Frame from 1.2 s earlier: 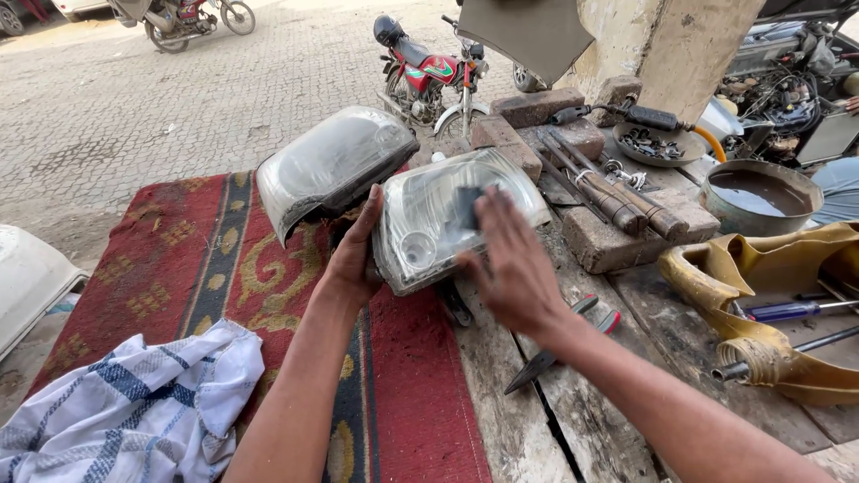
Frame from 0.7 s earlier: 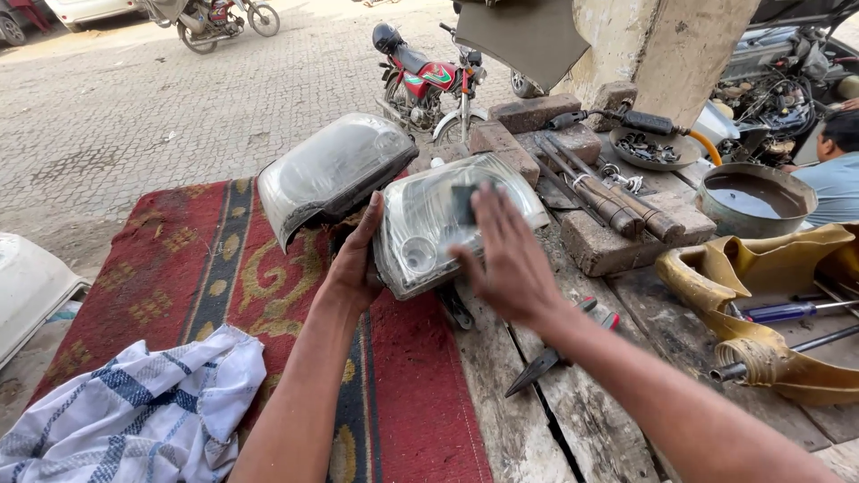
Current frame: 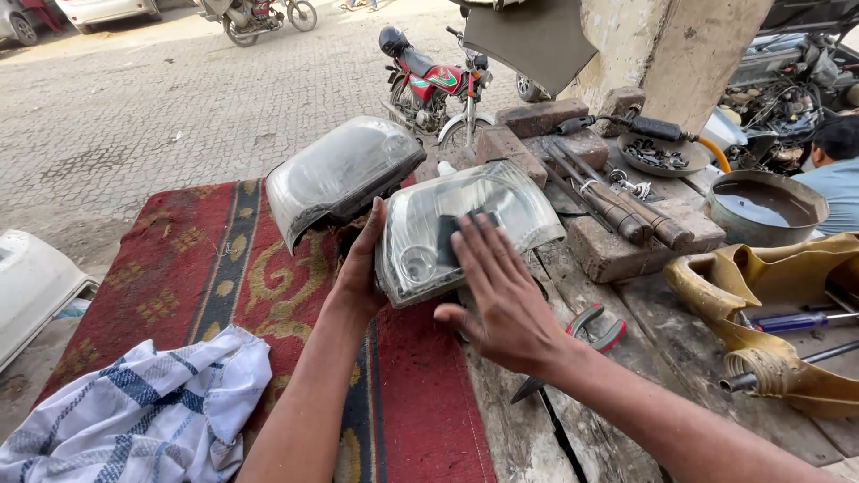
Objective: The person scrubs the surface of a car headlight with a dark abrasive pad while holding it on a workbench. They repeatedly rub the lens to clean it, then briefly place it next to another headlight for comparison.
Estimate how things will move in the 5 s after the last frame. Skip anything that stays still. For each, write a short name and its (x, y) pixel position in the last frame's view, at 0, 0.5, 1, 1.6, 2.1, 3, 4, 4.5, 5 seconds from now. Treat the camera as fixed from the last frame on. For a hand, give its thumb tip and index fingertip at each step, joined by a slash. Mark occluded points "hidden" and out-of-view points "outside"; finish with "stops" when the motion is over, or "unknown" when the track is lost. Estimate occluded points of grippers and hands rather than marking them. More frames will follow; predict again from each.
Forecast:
clear car headlight: (464, 231) (468, 228) (470, 226) (475, 225) (470, 219) (470, 223) (467, 224) (458, 227) (417, 261)
dark abrasive pad: (460, 236) (461, 198) (404, 270) (403, 227) (406, 268) (456, 253) (434, 276) (515, 170) (476, 192)
left hand: (388, 191)/(428, 209) (384, 199)/(430, 208) (374, 197)/(442, 211) (385, 199)/(434, 210) (383, 186)/(439, 207) (397, 192)/(421, 215) (390, 204)/(424, 203) (394, 194)/(420, 209) (339, 213)/(374, 238)
right hand: (435, 307)/(457, 233) (436, 246)/(467, 190) (397, 390)/(382, 293) (400, 269)/(402, 210) (391, 354)/(395, 265) (412, 326)/(457, 240) (406, 379)/(430, 272) (486, 159)/(508, 161) (482, 200)/(482, 195)

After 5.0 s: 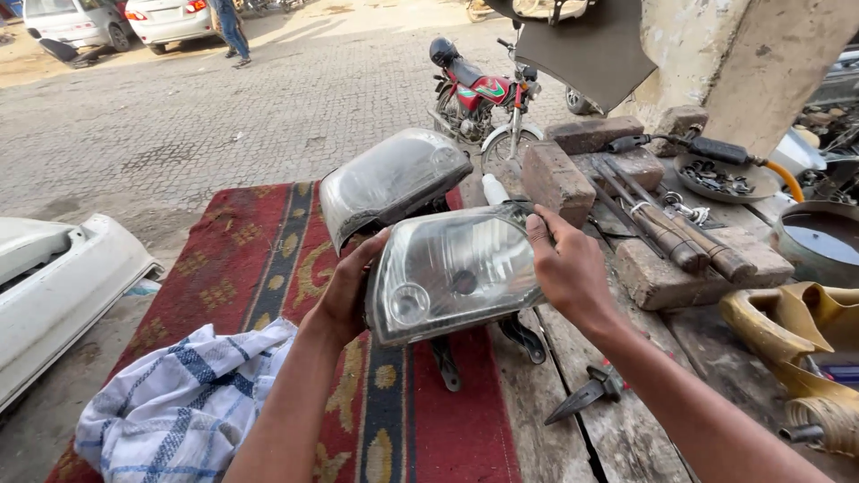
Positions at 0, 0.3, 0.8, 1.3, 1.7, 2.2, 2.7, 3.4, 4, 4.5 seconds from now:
clear car headlight: (459, 271) (452, 269) (458, 260) (458, 260) (458, 260) (458, 260) (467, 258) (513, 228) stops
hazy car headlight: (393, 184) (393, 184) (394, 180) (411, 174) (426, 139) (425, 142) (405, 183) (382, 187) (370, 188) (369, 190)
dark abrasive pad: (523, 208) (514, 203) (508, 152) (458, 191) (516, 116) (534, 127) (533, 204) (591, 183) (601, 196) (591, 186)
left hand: (390, 220)/(420, 246) (327, 214)/(338, 242) (320, 196)/(318, 226) (335, 174)/(347, 212) (344, 125)/(348, 173) (336, 131)/(343, 178) (327, 187)/(344, 223) (296, 204)/(327, 210) (286, 216)/(318, 215) (286, 219)/(316, 216)
right hand: (530, 216)/(529, 210) (530, 215)/(523, 206) (517, 159)/(517, 155) (465, 189)/(458, 182) (520, 129)/(520, 109) (544, 134)/(536, 129) (497, 202)/(513, 218) (568, 187)/(582, 179) (574, 190)/(583, 189) (567, 187)/(578, 181)

